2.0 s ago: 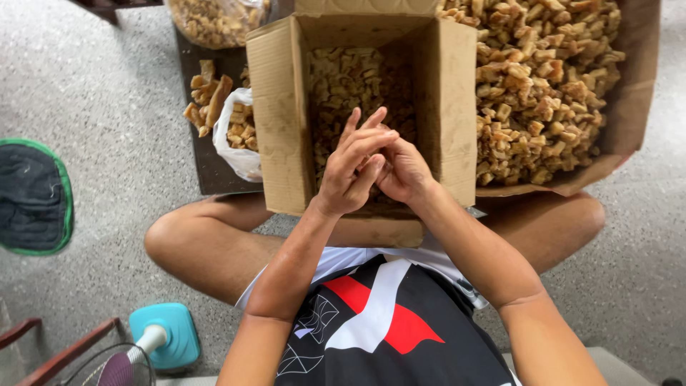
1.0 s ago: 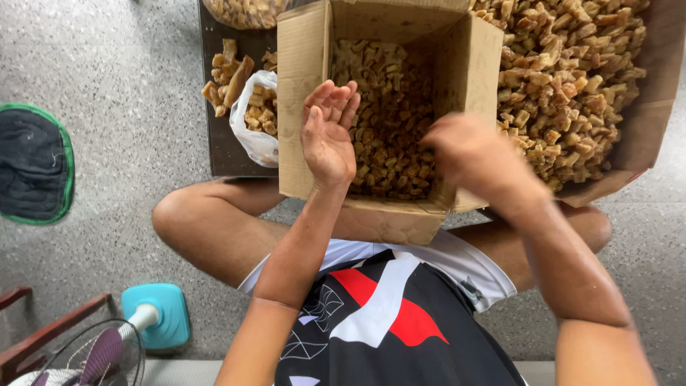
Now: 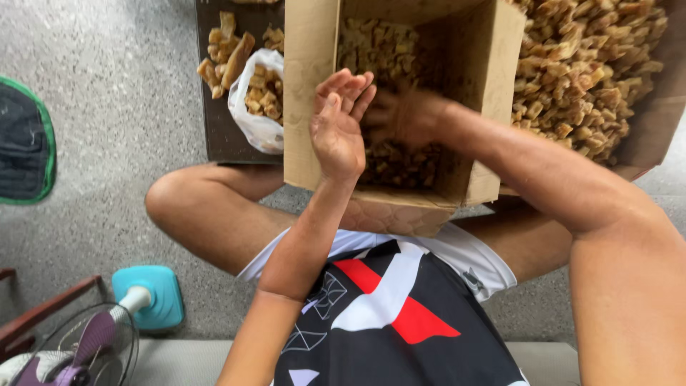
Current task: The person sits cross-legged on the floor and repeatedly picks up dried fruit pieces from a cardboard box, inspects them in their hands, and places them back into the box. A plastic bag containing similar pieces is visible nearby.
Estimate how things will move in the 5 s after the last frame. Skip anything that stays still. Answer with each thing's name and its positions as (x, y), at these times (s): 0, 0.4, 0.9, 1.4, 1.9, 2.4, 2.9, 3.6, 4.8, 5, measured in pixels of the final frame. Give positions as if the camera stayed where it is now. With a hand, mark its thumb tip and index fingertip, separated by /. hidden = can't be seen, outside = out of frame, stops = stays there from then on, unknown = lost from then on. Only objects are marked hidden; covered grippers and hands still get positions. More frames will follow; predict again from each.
small dried fruit piece: hidden hidden hidden hidden (406, 165) (439, 178) hidden hidden hidden hidden
small clump of dried fruit pieces: hidden hidden hidden hidden hidden hidden hidden (405, 110) (409, 97) (410, 96)
left hand: (334, 99)/(343, 75) (334, 95)/(345, 73) (333, 94)/(344, 72) (342, 95)/(351, 73) (345, 98)/(355, 77) (340, 94)/(359, 76) (344, 93)/(357, 80) (370, 93)/(382, 87) (392, 97)/(400, 96) (391, 97)/(399, 98)
right hand: (399, 148)/(373, 145) (373, 173)/(359, 172) (418, 110)/(409, 103) (417, 158)/(416, 156) (416, 166)/(416, 164) (456, 176)/(437, 174) (391, 133)/(401, 94) (412, 97)/(402, 88) (425, 87)/(413, 87) (428, 86)/(415, 90)

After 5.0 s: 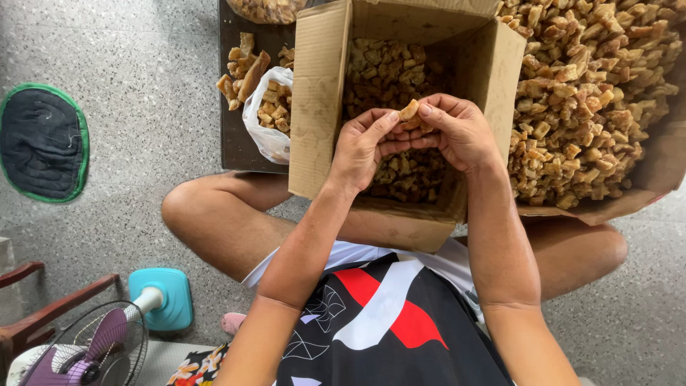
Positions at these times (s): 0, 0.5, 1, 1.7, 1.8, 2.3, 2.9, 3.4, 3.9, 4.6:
small clump of dried fruit pieces: (409, 114) (410, 117) (408, 123) (429, 120) (431, 119) (430, 126) hidden hidden hidden hidden
left hand: (390, 114)/(399, 115) (394, 119)/(399, 106) (399, 121)/(401, 117) (386, 116)/(384, 110) (389, 116)/(387, 109) (413, 129)/(411, 114) (336, 114)/(348, 97) stops
right hand: (427, 104)/(416, 107) (425, 107)/(414, 108) (420, 115)/(408, 110) (444, 95)/(425, 94) (452, 87)/(425, 93) (437, 107)/(421, 96) (550, 102)/(570, 81) (392, 138)/(394, 141) (395, 133)/(397, 137) (432, 151)/(426, 156)

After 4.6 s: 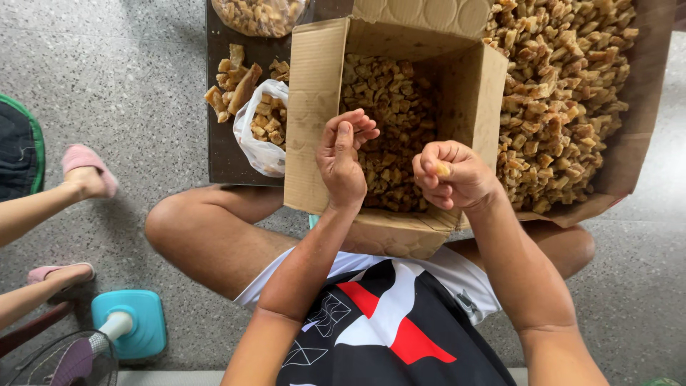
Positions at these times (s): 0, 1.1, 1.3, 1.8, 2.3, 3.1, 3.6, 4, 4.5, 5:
handful of dried fruit pieces: hidden hidden hidden hidden hidden hidden hidden (413, 182) (416, 155) (425, 146)
left hand: (343, 126)/(358, 114) (338, 124)/(355, 115) (326, 136)/(344, 126) (347, 125)/(364, 116) (359, 118)/(377, 114) (364, 114)/(379, 114) (360, 113)/(377, 111) (362, 112)/(378, 112) (365, 114)/(385, 117) (371, 116)/(389, 118)

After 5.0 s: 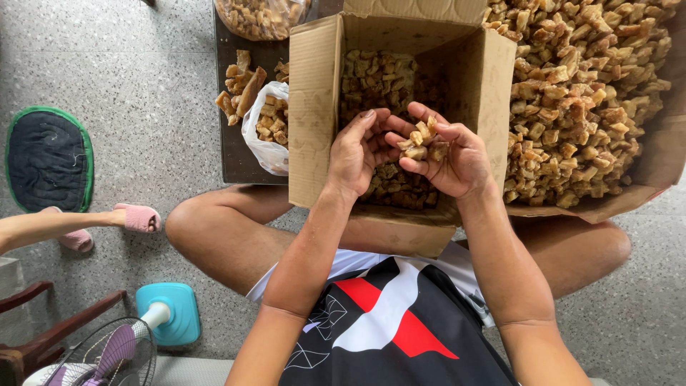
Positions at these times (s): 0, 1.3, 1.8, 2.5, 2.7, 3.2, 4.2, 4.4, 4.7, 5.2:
handful of dried fruit pieces: (421, 140) (423, 134) (580, 107) hidden hidden hidden hidden hidden hidden hidden
handful of dried fruit pieces: hidden hidden hidden hidden hidden hidden (406, 154) (408, 155) (411, 149) (416, 141)
left hand: (366, 114)/(386, 115) (362, 112)/(383, 114) (358, 111)/(377, 113) (349, 114)/(365, 105) (351, 111)/(362, 100) (360, 106)/(363, 96) (382, 112)/(390, 128) (383, 116)/(398, 124) (385, 122)/(405, 126) (373, 120)/(402, 112)
right hand: (444, 118)/(411, 106) (450, 112)/(417, 105) (592, 92)/(586, 78) (378, 108)/(375, 72) (378, 139)/(370, 109) (394, 164)/(389, 146) (402, 163)/(405, 133) (409, 160)/(407, 140) (446, 127)/(421, 122) (452, 127)/(432, 110)

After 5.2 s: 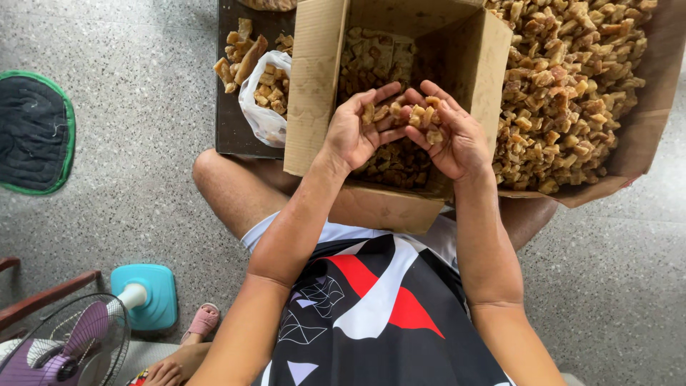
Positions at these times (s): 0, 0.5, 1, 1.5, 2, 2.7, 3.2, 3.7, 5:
handful of dried fruit pieces: (409, 115) (389, 116) (389, 127) (403, 124) (536, 78) hidden hidden hidden hidden
left hand: (368, 91)/(397, 85) (369, 92)/(394, 82) (377, 93)/(402, 90) (391, 96)/(411, 99) (383, 95)/(396, 92) (396, 97)/(395, 90) (404, 87)/(404, 77) (399, 90)/(405, 79) (383, 113)/(388, 102)
right hand: (445, 100)/(426, 84) (430, 109)/(426, 92) (388, 134)/(390, 121) (398, 129)/(395, 113) (539, 74)/(544, 62) (514, 60)/(505, 47) (445, 113)/(436, 104) (420, 98)/(414, 87) (395, 138)/(383, 109)

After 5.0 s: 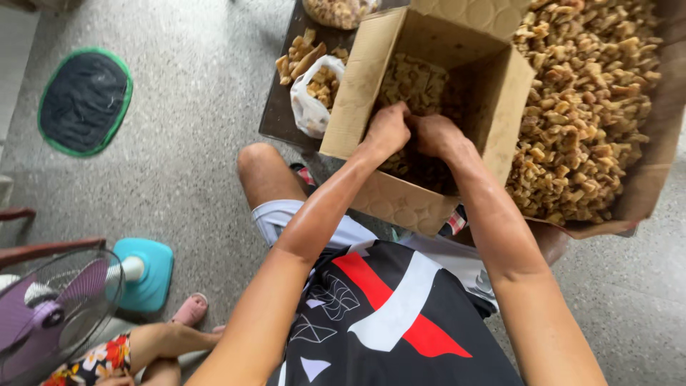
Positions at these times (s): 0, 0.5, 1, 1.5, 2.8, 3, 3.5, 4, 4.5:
handful of dried fruit pieces: hidden (437, 123) (436, 122) (442, 117) (609, 109) hidden hidden hidden hidden
left hand: (403, 119)/(408, 111) (409, 110)/(425, 103) (410, 118)/(421, 103) (403, 111)/(418, 92) (406, 113)/(411, 99) (394, 111)/(399, 99) (397, 112)/(401, 99) (409, 118)/(413, 105) (398, 104)/(416, 105)
right hand: (409, 143)/(403, 117) (461, 108)/(445, 93) (459, 105)/(443, 102) (475, 104)/(458, 93) (589, 100)/(605, 93) (603, 91)/(610, 76) (422, 166)/(396, 134) (417, 153)/(407, 139) (449, 99)/(429, 95)

